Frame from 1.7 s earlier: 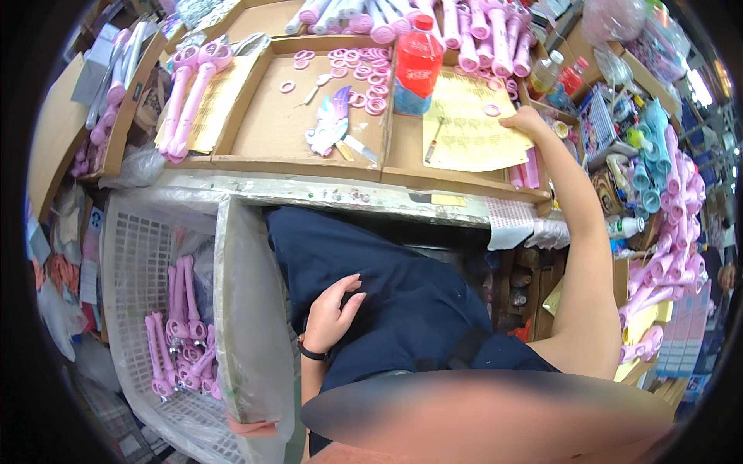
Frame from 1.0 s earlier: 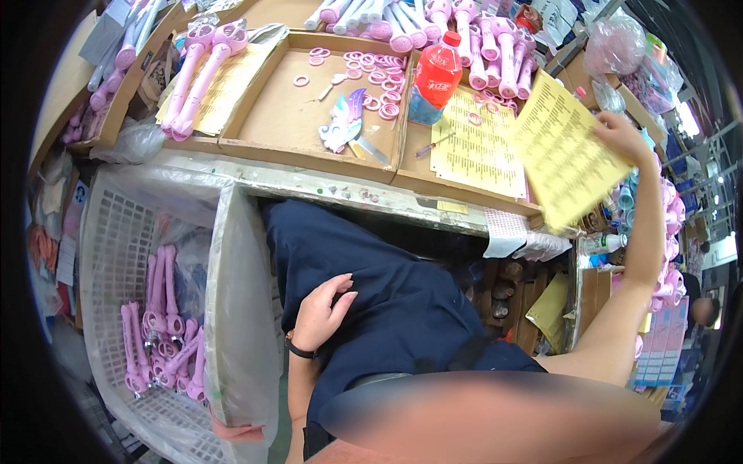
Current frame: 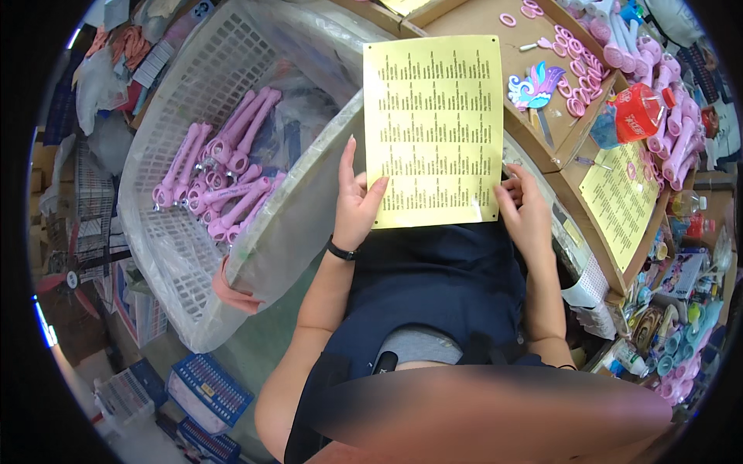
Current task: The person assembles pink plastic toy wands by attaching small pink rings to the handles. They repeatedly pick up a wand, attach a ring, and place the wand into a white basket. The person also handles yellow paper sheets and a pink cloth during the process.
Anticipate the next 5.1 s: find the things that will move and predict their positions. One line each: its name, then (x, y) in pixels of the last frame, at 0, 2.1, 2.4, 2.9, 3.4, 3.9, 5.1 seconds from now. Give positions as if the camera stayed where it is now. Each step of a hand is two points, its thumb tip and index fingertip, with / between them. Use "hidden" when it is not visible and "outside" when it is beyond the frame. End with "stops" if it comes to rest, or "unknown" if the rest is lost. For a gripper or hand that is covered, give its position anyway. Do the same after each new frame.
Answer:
yellow label sheet: (434, 131) (442, 215) (436, 213) (436, 208) (436, 207) (436, 206) (445, 193)
left hand: (385, 181)/(377, 149) (412, 155)/(409, 145) (448, 149)/(439, 143) (445, 152)/(434, 146) (447, 152)/(435, 148) (447, 151)/(435, 147) (471, 136)/(463, 128)
right hand: (499, 190)/(508, 170) (493, 148)/(491, 145) (484, 159)/(484, 148) (482, 166)/(477, 150) (475, 171)/(468, 152) (479, 180)/(479, 168) outside

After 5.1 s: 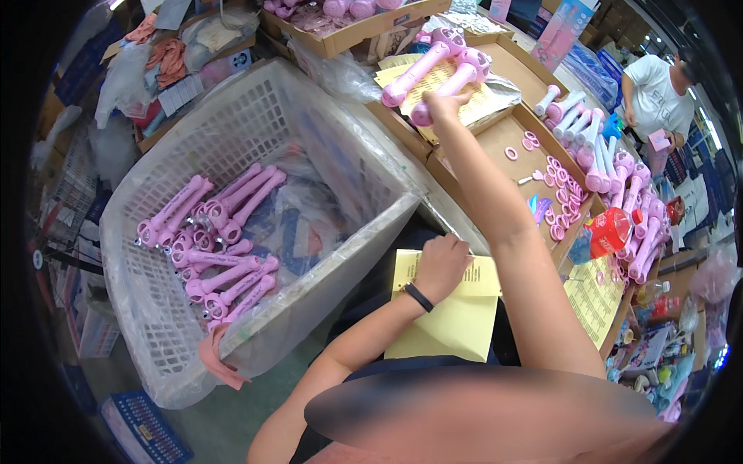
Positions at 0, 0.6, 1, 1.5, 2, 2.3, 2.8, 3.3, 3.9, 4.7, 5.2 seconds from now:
yellow label sheet: (448, 309) (482, 317) (482, 317) (482, 317) (482, 317) (482, 317) (482, 317) (482, 317) (482, 317) (482, 317) (455, 304)
pink toy wand: (453, 85) (419, 264) (438, 279) (435, 278) (431, 276) (435, 276) (428, 278) (499, 166) (429, 197) (545, 196) (680, 225)
clear printed sticker: hidden (488, 278) (487, 268) (464, 272) (463, 271) (463, 271) (457, 276) (476, 211) (433, 258) hidden hidden
left hand: (469, 259)/(464, 251) (421, 263)/(431, 241) (402, 286)/(411, 248) (409, 276)/(417, 242) unknown
right hand: (422, 93)/(474, 95) (484, 299)/(500, 261) (508, 268)/(511, 262) (484, 268)/(487, 263) (482, 265)/(483, 261) (480, 265)/(484, 261) (464, 276)/(495, 248) (472, 263)/(486, 229) (422, 324)/(420, 291) (519, 320)/(518, 288) (651, 247)/(653, 241)

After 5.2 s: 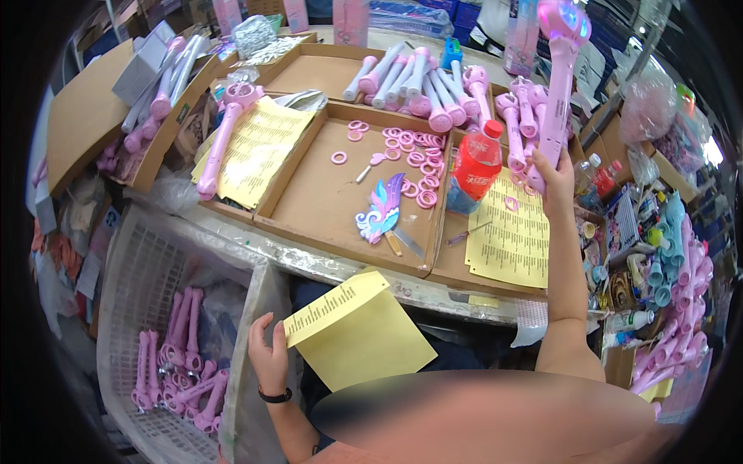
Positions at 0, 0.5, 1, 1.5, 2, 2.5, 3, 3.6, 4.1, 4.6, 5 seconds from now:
yellow label sheet: (358, 333) (362, 332) (363, 332) (361, 334) (352, 333) (356, 343) (361, 358) (366, 357) (370, 343) (361, 351) (366, 348)
pink toy wand: (557, 99) (552, 162) (559, 170) (534, 106) hidden hidden hidden hidden hidden hidden hidden
left hand: (277, 326)/(270, 317) (281, 326)/(277, 316) (281, 326)/(275, 314) (287, 330)/(291, 319) (298, 329)/(298, 315) (291, 319)/(309, 315) (298, 324)/(310, 328) (292, 327)/(305, 321) stops
right hand: (538, 145)/(541, 135) (539, 148)/(544, 138) (544, 163)/(553, 153) (521, 130)/(524, 133) (508, 112)/(508, 106) (426, 248)/(418, 226) (318, 325)/(308, 316) (324, 336)/(312, 323) (322, 367)/(315, 334) (333, 347)/(320, 338) (331, 329)/(324, 328)

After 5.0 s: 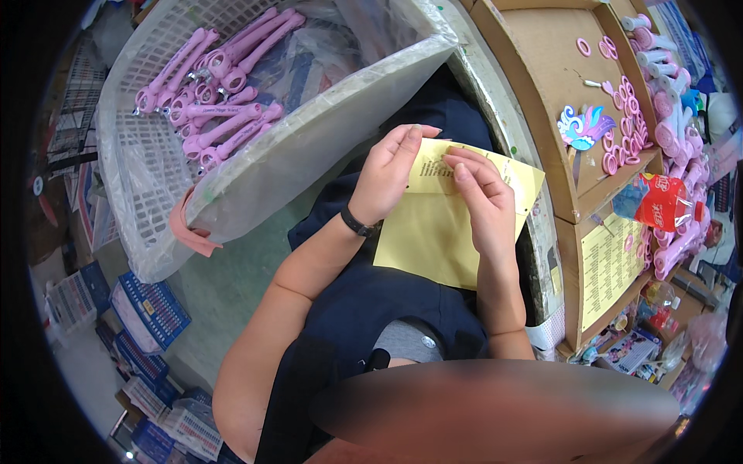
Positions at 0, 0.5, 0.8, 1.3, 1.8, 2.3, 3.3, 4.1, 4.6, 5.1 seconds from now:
yellow label sheet: (450, 215) (452, 210) (453, 209) (422, 183) (591, 200) (620, 276) stops
pink toy wand: outside outside outside outside outside outside (471, 235) (440, 185) stops
clear printed sticker: (435, 169) (436, 177) (459, 193) (519, 137) hidden hidden hidden (512, 193) stops
left hand: (413, 131)/(435, 135) (412, 125)/(432, 131) (414, 125)/(432, 131) (380, 120)/(385, 95) (448, 89)/(464, 54) outside (287, 241)/(385, 18) (418, 191)/(419, 142) (422, 202)/(425, 148) (428, 198)/(431, 146)
right hand: (456, 172)/(445, 161) (442, 200)/(444, 191) (465, 200)/(467, 185) (468, 173)/(525, 144) (636, 278)/(652, 277) (637, 302)/(659, 317) (480, 250)/(590, 210) (535, 217)/(541, 208) (531, 215)/(536, 204) (531, 211)/(538, 202)

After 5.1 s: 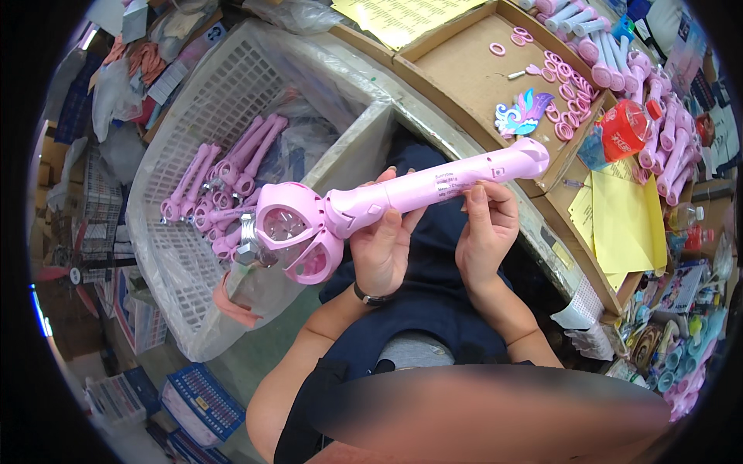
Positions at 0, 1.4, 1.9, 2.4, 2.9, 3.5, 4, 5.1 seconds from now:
pink toy wand: (390, 197) (357, 102) (367, 133) (423, 161) (693, 101) (676, 117) hidden hidden
clear printed sticker: (452, 184) (408, 168) (408, 184) (433, 233) hidden hidden hidden hidden
salmon pink cloth: (232, 306) (232, 306) (232, 306) (232, 306) (232, 306) (232, 306) (232, 306) (310, 148)
left hand: (390, 213)/(379, 177) (386, 127)/(355, 91) (377, 125)/(418, 175) (285, 137)/(378, 67) (418, 162)/(428, 162) (406, 216)/(411, 212) (426, 233)/(425, 223) (260, 236)/(254, 228)
right hand: (475, 193)/(480, 185) (404, 226)/(422, 194) (408, 260)/(402, 235) (431, 280)/(433, 244) (686, 149)/(673, 145) (674, 119)/(667, 126) (611, 151)/(609, 144) (337, 118)/(331, 104)

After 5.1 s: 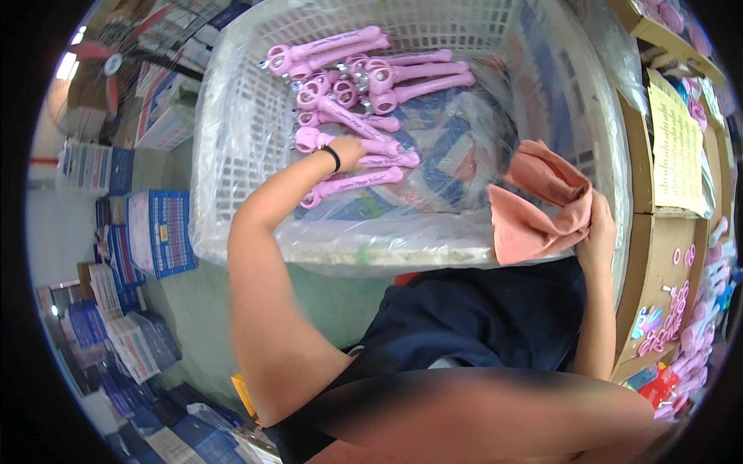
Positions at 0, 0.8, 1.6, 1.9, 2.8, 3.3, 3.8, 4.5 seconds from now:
salmon pink cloth: (541, 206) (595, 213) (600, 230) (599, 227) (597, 220) (593, 226) (594, 220) (598, 211)
pair of pink toy wands: (358, 139) (459, 174) (517, 192) stops
pink toy wand: (351, 183) (351, 183) (351, 183) (351, 151) (535, 153) stops
pair of pink toy wands: (346, 116) (346, 116) (346, 116) (346, 116) (346, 116) (348, 116) (337, 128) (475, 99)
left hand: (366, 173)/(363, 157) (434, 210)/(444, 195) (493, 192)/(495, 184) (374, 169)/(377, 158) (554, 182)/(566, 160) (375, 137)/(374, 136) (361, 158)/(361, 150) (455, 129)/(457, 98)
right hand: (579, 203)/(585, 182) (610, 243)/(623, 215) (626, 251)/(639, 237) (628, 245)/(635, 230) (625, 241)/(630, 224) (624, 251)/(631, 241) (617, 235)/(629, 226) (610, 218)/(612, 194)

